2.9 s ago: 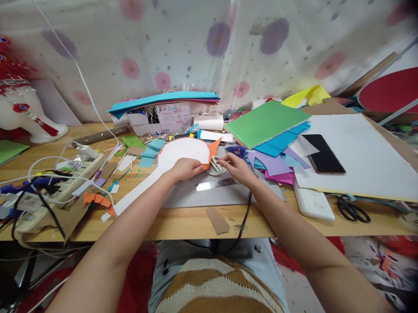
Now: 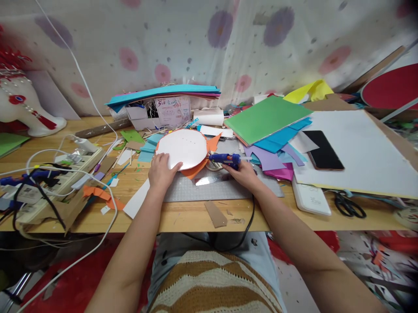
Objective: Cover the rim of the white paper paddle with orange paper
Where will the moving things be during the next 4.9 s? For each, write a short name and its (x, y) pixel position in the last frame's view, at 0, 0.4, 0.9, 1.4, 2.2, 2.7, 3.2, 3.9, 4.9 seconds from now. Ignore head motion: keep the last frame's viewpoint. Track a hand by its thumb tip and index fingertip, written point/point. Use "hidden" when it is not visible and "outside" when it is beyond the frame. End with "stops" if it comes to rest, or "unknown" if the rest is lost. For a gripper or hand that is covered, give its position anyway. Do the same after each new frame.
blue hot glue gun: (227, 159) (227, 161) (221, 164) (216, 166) (209, 170) (221, 168) (244, 146) (241, 149) (241, 149)
left hand: (180, 163)/(170, 155) (180, 162)/(170, 155) (180, 162)/(171, 156) (179, 162)/(171, 156) (179, 163)/(170, 156) (177, 162)/(170, 154) (200, 179)/(192, 154) (187, 181)/(184, 158) (185, 165)/(186, 163)
right hand: (222, 165)/(226, 168) (222, 168)/(225, 169) (218, 170)/(219, 170) (213, 173)/(218, 176) (207, 175)/(209, 172) (217, 172)/(219, 169) (238, 151)/(242, 150) (202, 166)/(200, 164) (197, 161)/(199, 161)

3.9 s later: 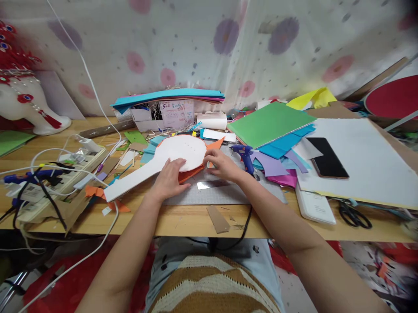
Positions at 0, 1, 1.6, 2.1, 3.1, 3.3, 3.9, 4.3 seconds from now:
left hand: (189, 184)/(186, 161) (187, 168)/(189, 166) (189, 167)/(187, 164) (198, 169)/(189, 170) (195, 163)/(188, 168) (195, 163)/(187, 168) (195, 161)/(186, 165) (194, 161)/(185, 164)
right hand: (205, 169)/(203, 167) (200, 165)/(201, 164) (199, 165)/(201, 164) (199, 164)/(199, 164) (197, 163)/(203, 143) (199, 162)/(203, 144) (198, 160)/(200, 151) (197, 161)/(198, 154)

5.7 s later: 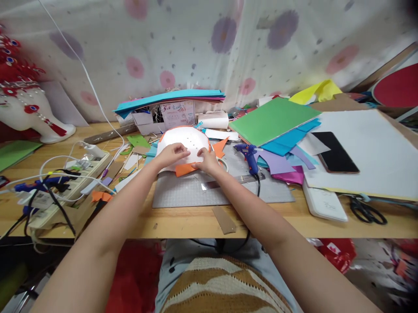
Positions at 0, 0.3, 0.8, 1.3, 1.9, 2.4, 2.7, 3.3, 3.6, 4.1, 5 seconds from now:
white paper paddle with orange rim: (180, 147) (181, 147) (181, 148) (182, 147) (182, 146) (188, 152) stops
left hand: (190, 155)/(185, 156) (182, 171)/(177, 168) (182, 160)/(178, 161) (186, 162)/(182, 159) (186, 159)/(185, 160) (199, 165)/(199, 166) (197, 166)/(197, 167) (199, 165)/(196, 166) (199, 165)/(196, 166) (200, 173)/(198, 158) (204, 178)/(201, 152)
right hand: (193, 165)/(198, 155) (192, 165)/(198, 155) (193, 163)/(198, 154) (192, 165)/(198, 155) (192, 164)/(198, 155) (208, 167)/(211, 159) (207, 167)/(207, 153) (201, 170)/(205, 171) (201, 170)/(203, 167) (201, 172)/(201, 162) (202, 173)/(202, 163)

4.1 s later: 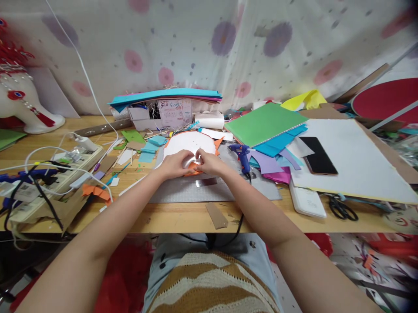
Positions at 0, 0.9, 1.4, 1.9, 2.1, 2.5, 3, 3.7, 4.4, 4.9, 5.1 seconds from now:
white-handled scissors: (212, 166) (212, 166) (212, 166) (212, 166) (212, 166) (212, 166) (212, 166) hidden hidden hidden (221, 169)
left hand: (195, 170)/(194, 156) (199, 176)/(197, 150) (198, 175)/(198, 149) (197, 174)/(196, 149) (196, 174)/(196, 149) (190, 176)/(198, 150) (195, 172)/(195, 147) (200, 171)/(197, 150) (200, 170)/(196, 161) stops
right hand: (196, 169)/(196, 160) (197, 170)/(198, 161) (197, 167)/(197, 164) (191, 165)/(193, 163) (191, 165)/(193, 164) (191, 163)/(193, 162) (191, 162)/(193, 163) (205, 164)/(208, 152) (212, 160)/(214, 153) (215, 168)/(218, 164) (210, 169)/(216, 166)

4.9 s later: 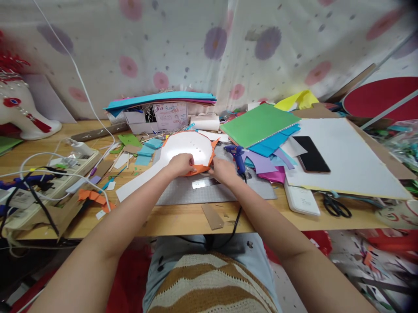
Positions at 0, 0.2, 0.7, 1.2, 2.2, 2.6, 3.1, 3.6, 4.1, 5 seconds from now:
white-handled scissors: hidden (213, 171) (216, 171) (237, 174) (215, 176) (213, 176) (214, 174) (208, 173) (206, 173) (203, 172)
left hand: (195, 171)/(192, 166) (195, 168)/(191, 166) (190, 162)/(186, 160) (195, 168)/(192, 166) (184, 170)/(181, 167) stops
right hand: (210, 170)/(213, 165) (206, 171)/(212, 168) (219, 174)/(221, 180) (241, 190)/(245, 179) (220, 190)/(226, 176) (218, 189)/(224, 176) (219, 183)/(225, 173) (211, 181)/(219, 171) (207, 184)/(216, 172) (206, 177)/(213, 170)

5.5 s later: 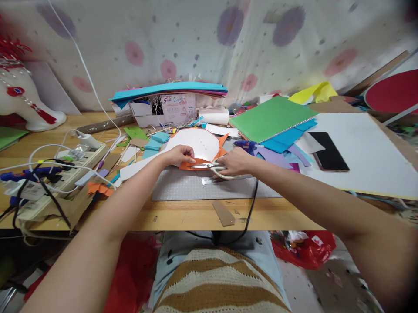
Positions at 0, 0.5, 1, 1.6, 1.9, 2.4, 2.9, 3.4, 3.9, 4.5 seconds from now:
white-handled scissors: (212, 166) (210, 167) (211, 166) (209, 167) (219, 163) (229, 162) (238, 162) (245, 159) stops
orange paper offcut: hidden hidden hidden (192, 163) (189, 142) (170, 142) (151, 143) stops
left hand: (197, 163)/(193, 160) (199, 163)/(193, 160) (198, 162)/(193, 159) (198, 161)/(194, 158) (189, 141)/(184, 143) (154, 136)/(145, 124) (203, 172)/(198, 146) (200, 169)/(198, 150) (204, 170)/(199, 150) (205, 175)/(201, 153)

